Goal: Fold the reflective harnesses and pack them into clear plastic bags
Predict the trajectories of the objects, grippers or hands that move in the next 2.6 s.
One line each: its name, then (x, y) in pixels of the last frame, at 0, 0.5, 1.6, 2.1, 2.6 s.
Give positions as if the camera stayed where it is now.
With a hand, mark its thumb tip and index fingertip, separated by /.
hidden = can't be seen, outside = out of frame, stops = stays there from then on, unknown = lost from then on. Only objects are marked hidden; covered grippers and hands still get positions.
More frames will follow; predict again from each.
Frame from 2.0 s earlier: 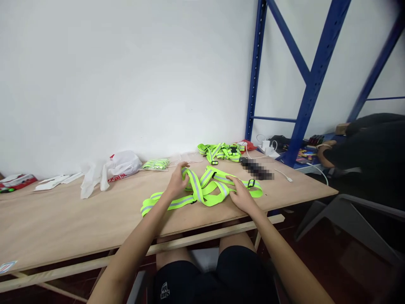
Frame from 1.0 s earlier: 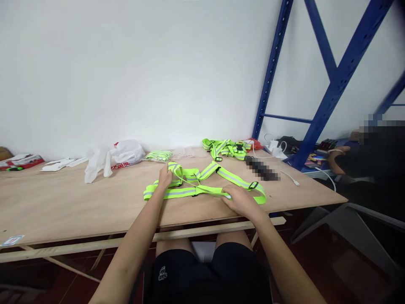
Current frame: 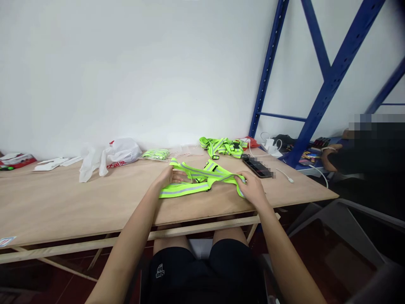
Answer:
left hand: (178, 162)/(183, 169) (171, 158)/(179, 161) stops
right hand: (237, 177)/(234, 177) (231, 181)/(231, 183) (224, 185)/(225, 188) (223, 182)/(222, 180) (240, 177)/(241, 176)

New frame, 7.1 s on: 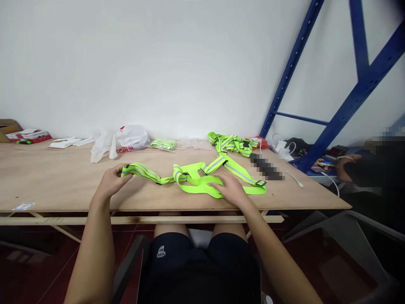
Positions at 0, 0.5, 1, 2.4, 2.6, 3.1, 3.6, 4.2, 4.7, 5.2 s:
neon green reflective harness: (194, 177) (193, 178) (194, 177) (198, 178) (199, 177) (196, 177) (197, 172) (197, 176) (194, 179) (205, 180)
left hand: (133, 173)/(134, 169) (126, 181)/(126, 178) (150, 183)/(156, 177) (194, 191)/(199, 185) (193, 188)/(196, 188) (181, 174)/(184, 178) (163, 165)/(165, 166) (163, 172)/(163, 176) (181, 186)/(179, 185) (183, 194)/(188, 191)
right hand: (212, 181)/(211, 176) (215, 170)/(215, 174) (208, 197)/(206, 199) (219, 183)/(219, 183) (220, 181)/(220, 179) (213, 188)/(220, 188) (233, 177)/(234, 179) (236, 179)/(236, 182) (194, 198)/(197, 183) (234, 172)/(234, 171)

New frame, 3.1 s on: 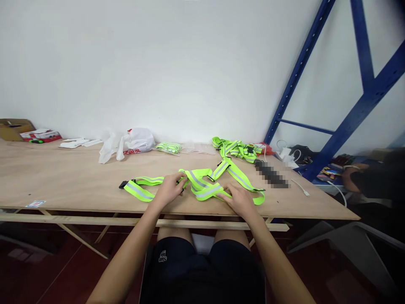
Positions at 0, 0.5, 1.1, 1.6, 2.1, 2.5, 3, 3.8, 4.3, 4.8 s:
neon green reflective harness: (201, 182) (203, 177) (202, 181) (200, 184) (210, 185) (214, 190) (214, 189) (212, 178) (211, 180) (212, 184)
left hand: (188, 178)/(189, 182) (170, 169)/(172, 169) (170, 176)/(169, 180) (186, 189)/(185, 189) (188, 198)/(193, 195) (181, 196)/(186, 195) unknown
right hand: (218, 193)/(224, 193) (238, 182)/(239, 185) (240, 185)/(240, 188) (200, 203)/(203, 188) (240, 178)/(240, 176) (254, 185)/(254, 178) (239, 195)/(230, 182) (280, 175)/(289, 177) (281, 170)/(271, 167) (271, 171)/(261, 167)

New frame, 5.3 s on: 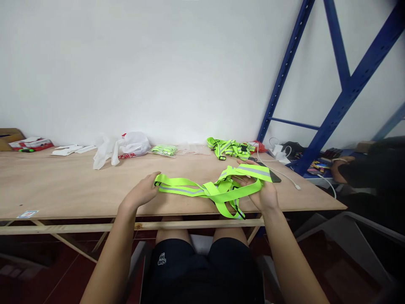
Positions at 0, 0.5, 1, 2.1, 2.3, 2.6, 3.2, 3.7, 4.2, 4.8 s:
neon green reflective harness: (214, 189) (217, 191) (217, 188) (202, 187) (202, 185) (198, 181) (204, 180) (199, 182) (200, 186) (206, 186)
left hand: (160, 184)/(163, 173) (213, 202)/(212, 187) (200, 188)/(196, 193) (156, 160)/(160, 168) (152, 161)/(151, 158) (132, 159)/(131, 156) (167, 166)/(167, 180) (157, 163)/(158, 160) (193, 179)/(201, 176) (212, 186)/(208, 188)
right hand: (255, 167)/(246, 160) (249, 173)/(232, 163) (252, 182)/(253, 160) (251, 176)/(250, 173) (253, 170)/(251, 175) (253, 166)/(243, 172) (263, 165)/(249, 163) (247, 171)/(244, 175) (241, 172)/(237, 175) (239, 174)/(237, 175)

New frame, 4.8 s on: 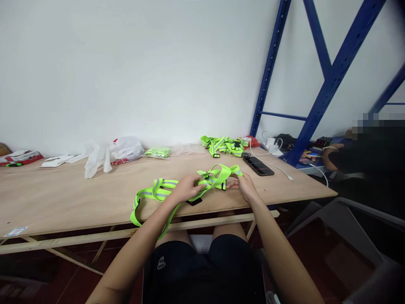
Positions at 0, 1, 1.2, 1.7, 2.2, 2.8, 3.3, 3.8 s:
left hand: (205, 184)/(202, 187) (172, 173)/(169, 176) (178, 177)/(181, 170) (210, 196)/(213, 189) (211, 189)/(214, 186) (214, 180)/(209, 178) (194, 157)/(190, 158) (188, 140)/(185, 142)
right hand: (232, 171)/(230, 172) (243, 167)/(242, 168) (241, 167)/(240, 168) (238, 167)/(237, 169) (237, 167)/(236, 169) (239, 168)/(238, 168) (252, 163)/(245, 167) (242, 166)/(238, 168)

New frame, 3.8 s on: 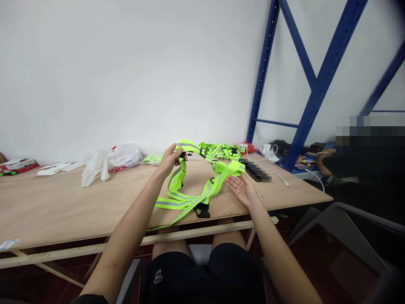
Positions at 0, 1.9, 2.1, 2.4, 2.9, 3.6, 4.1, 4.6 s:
neon green reflective harness: (197, 190) (185, 161) (182, 153) (179, 154) (176, 172) (170, 186) (169, 187) (175, 193)
left hand: (186, 147)/(183, 150) (107, 128)/(109, 134) (106, 126)/(105, 134) (88, 138)/(99, 145) unknown

